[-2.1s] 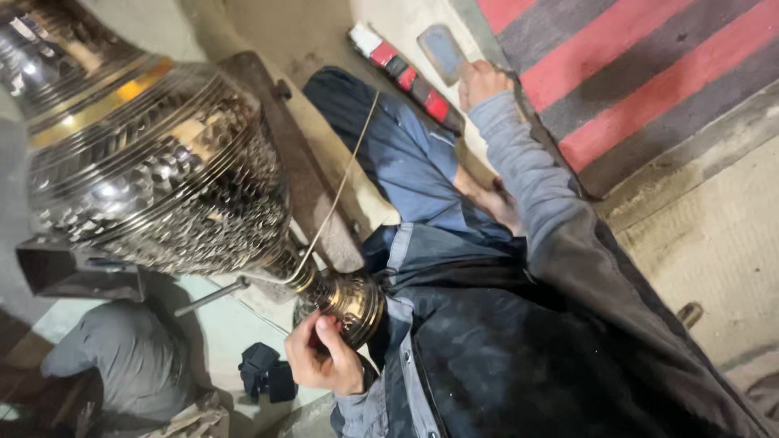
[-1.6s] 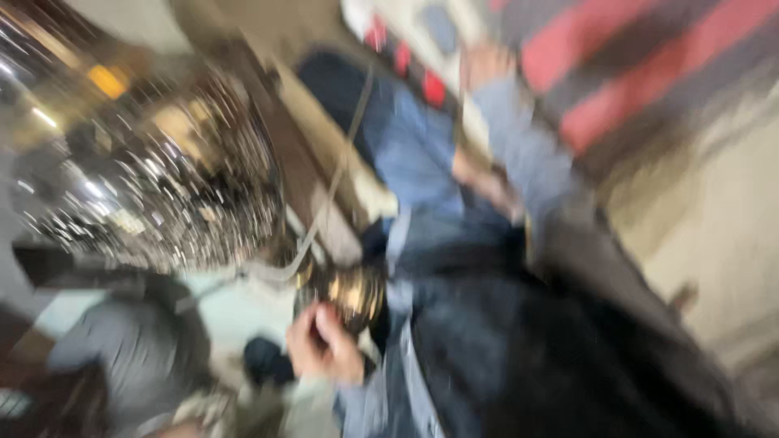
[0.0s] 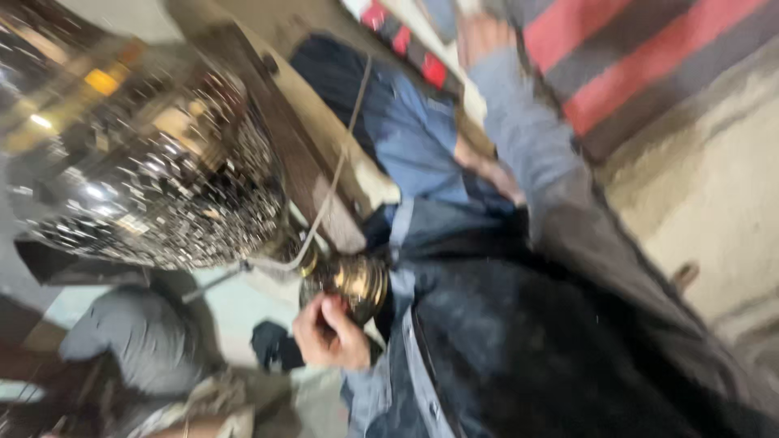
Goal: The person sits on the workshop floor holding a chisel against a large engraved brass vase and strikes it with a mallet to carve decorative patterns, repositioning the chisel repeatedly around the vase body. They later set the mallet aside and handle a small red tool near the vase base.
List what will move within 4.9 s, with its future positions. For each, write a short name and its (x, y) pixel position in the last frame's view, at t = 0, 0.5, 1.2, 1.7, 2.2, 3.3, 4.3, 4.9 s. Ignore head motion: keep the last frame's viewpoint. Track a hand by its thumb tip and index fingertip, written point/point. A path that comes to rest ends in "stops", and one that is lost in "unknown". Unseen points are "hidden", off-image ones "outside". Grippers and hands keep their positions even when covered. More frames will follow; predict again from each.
small red tool piece: hidden (336, 298) (339, 300) (341, 304) (343, 297) hidden (349, 285) (384, 226)
left hand: (325, 299)/(320, 296) (325, 297)/(320, 293) (326, 300)/(319, 296) (326, 300)/(320, 295) (328, 296)/(322, 294) (331, 296)/(327, 295) (339, 284)/(335, 278) (406, 213)/(398, 200)

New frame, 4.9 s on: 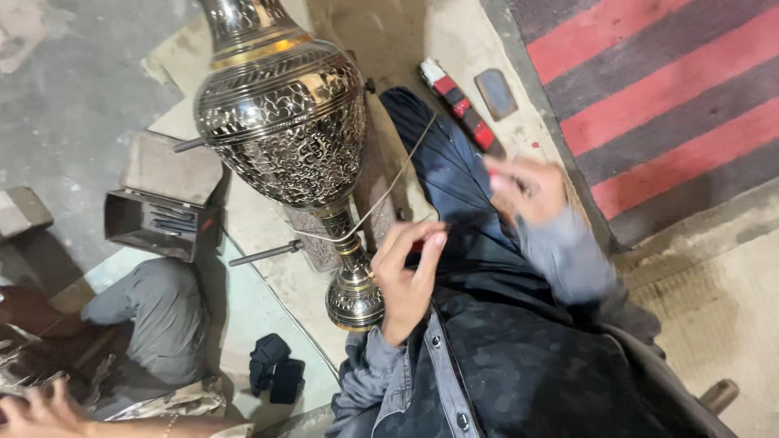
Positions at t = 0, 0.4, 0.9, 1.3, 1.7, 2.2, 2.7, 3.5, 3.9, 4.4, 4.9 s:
small red-handled chisel: (494, 180) (483, 244) (486, 252) (489, 255) (491, 258) (541, 120) (524, 114) hidden hidden hidden hidden
small red tool piece: (419, 245) (444, 233) (447, 244) (450, 246) (455, 247) (381, 281) hidden hidden hidden hidden hidden
left hand: (441, 237)/(436, 223) (466, 226)/(462, 218) (467, 241)/(471, 234) (471, 246)/(471, 236) (475, 247)/(476, 238) (390, 280)/(379, 260) (361, 307)/(353, 301) (358, 305)/(349, 299) (355, 307)/(348, 301) (353, 304)/(346, 300) (356, 300)/(348, 296)
right hand: (495, 182)/(487, 161) (486, 257)/(474, 232) (490, 264)/(479, 242) (492, 265)/(479, 244) (493, 268)/(481, 246) (536, 121)/(534, 104) (518, 105)/(505, 92) (518, 123)/(511, 97) (512, 120)/(506, 96) (506, 103)/(508, 99) (505, 94)/(514, 103)

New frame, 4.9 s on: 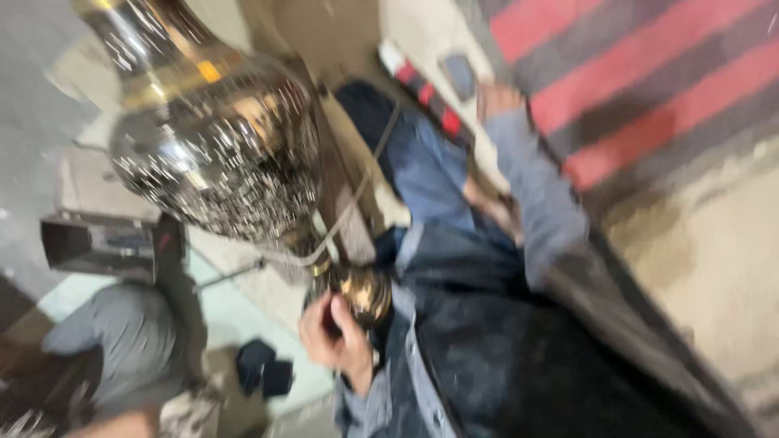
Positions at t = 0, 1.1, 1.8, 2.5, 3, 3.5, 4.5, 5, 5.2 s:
right hand: (470, 72)/(480, 80) (470, 86)/(472, 80) (470, 107)/(470, 102) (471, 86)/(473, 81) (472, 85)/(474, 77) (471, 95)/(474, 88) (474, 89)/(478, 80) (475, 102)/(478, 92) (474, 98)/(478, 89)

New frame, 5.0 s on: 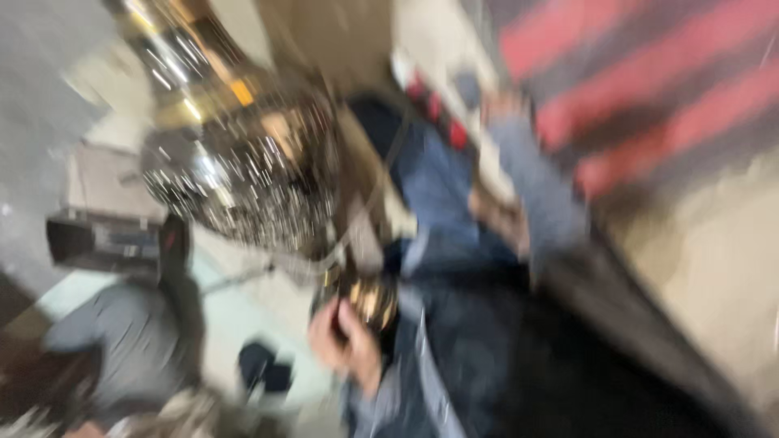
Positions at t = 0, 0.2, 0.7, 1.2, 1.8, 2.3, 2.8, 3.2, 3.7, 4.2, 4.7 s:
small red-handled chisel: hidden hidden hidden hidden hidden hidden (466, 200) (453, 248) (464, 263) (465, 263) (508, 88)
small red tool piece: hidden hidden hidden hidden hidden (349, 299) (409, 241) (416, 254) (429, 258) (430, 256) (351, 295)
left hand: (344, 306)/(335, 304) (345, 303)/(336, 302) (346, 305)/(337, 304) (347, 307)/(338, 305) (347, 301)/(338, 298) (363, 287)/(353, 274) (431, 235)/(423, 218) (433, 245)/(434, 238) (445, 264)/(443, 253) (447, 261)/(445, 252) (380, 272)/(370, 258)
right hand: (480, 109)/(483, 99) (479, 105)/(484, 96) (476, 114)/(481, 108) (480, 124)/(484, 122) (476, 102)/(478, 95) (493, 116)/(488, 104) (476, 197)/(458, 183) (453, 262)/(445, 237) (466, 275)/(453, 253) (467, 274)/(452, 253) (507, 108)/(505, 87)

